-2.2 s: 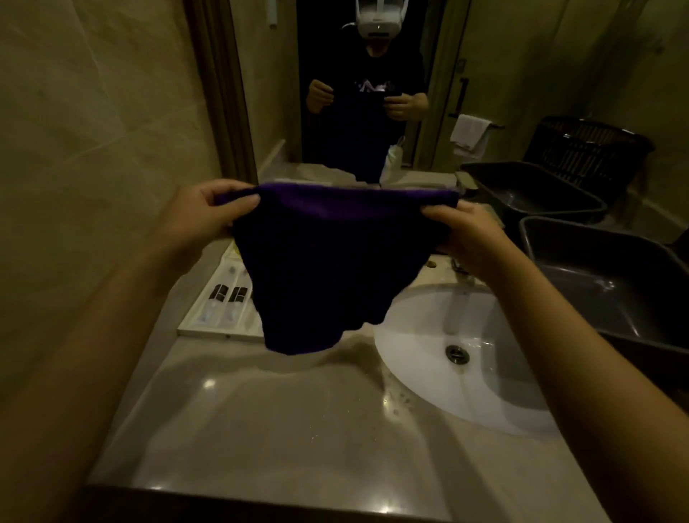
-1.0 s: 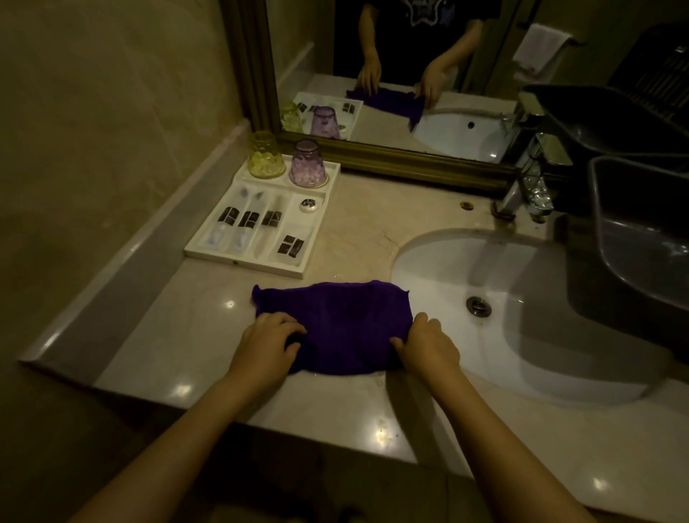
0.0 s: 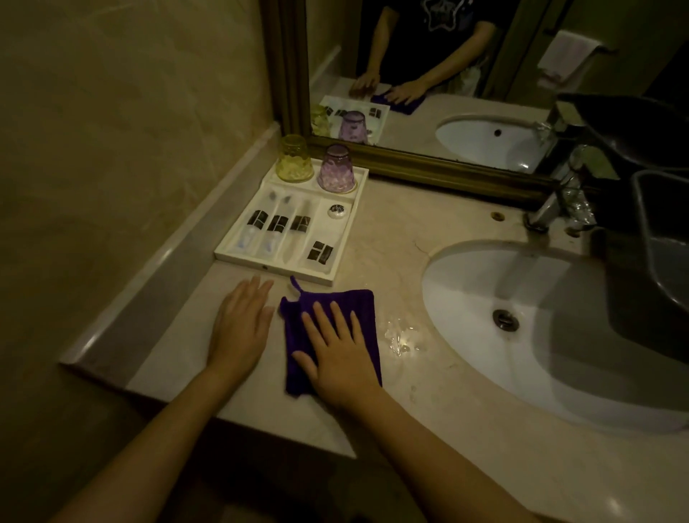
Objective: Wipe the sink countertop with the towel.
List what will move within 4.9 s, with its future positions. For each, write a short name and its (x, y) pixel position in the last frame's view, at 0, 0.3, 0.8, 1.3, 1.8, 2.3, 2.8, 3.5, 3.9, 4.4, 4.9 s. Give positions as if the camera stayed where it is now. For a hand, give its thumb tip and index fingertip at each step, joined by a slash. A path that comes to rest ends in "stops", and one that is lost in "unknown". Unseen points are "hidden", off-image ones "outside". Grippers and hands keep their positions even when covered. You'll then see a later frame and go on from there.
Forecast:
purple towel: (331, 340) (376, 357) (386, 253) (393, 220) (378, 291) (322, 389) (277, 366) (344, 291) (364, 376) (342, 391) (390, 282)
left hand: (268, 303)/(267, 277) (298, 314)/(289, 278) (298, 315)/(291, 282) (301, 314)/(293, 286) (298, 313)/(294, 282) (281, 300)/(287, 278) (252, 312)/(260, 290) (319, 280)/(329, 268) (343, 360)/(354, 350) (307, 313)/(311, 282) (307, 315)/(309, 283)
right hand: (295, 349)/(303, 309) (343, 364)/(353, 322) (367, 253)/(366, 233) (373, 222)/(372, 204) (356, 300)/(352, 270) (288, 397)/(299, 350) (280, 336)/(287, 301) (376, 286)/(371, 278) (389, 375)/(391, 369) (312, 402)/(304, 360) (367, 279)/(367, 256)

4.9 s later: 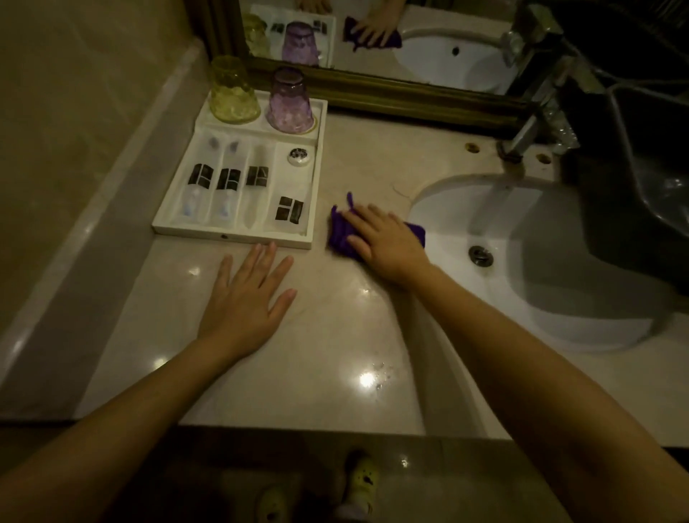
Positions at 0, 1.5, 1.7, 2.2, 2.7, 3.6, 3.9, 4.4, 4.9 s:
purple towel: (376, 236) (299, 371) (288, 373) (308, 407) (368, 369) (380, 343) (350, 399) (511, 303) (666, 232)
left hand: (290, 288)/(285, 249) (270, 285)/(275, 254) (276, 334)/(291, 298) (307, 420)/(323, 368) (356, 344)/(372, 334) (322, 304)/(320, 266) (321, 304)/(318, 266) (336, 300)/(330, 262) (669, 240)/(669, 194)
right hand: (351, 235)/(345, 208) (257, 368)/(271, 314) (295, 400)/(313, 343) (322, 414)/(316, 381) (352, 366)/(386, 329) (370, 370)/(363, 340) (340, 447)/(331, 408) (503, 318)/(499, 287) outside

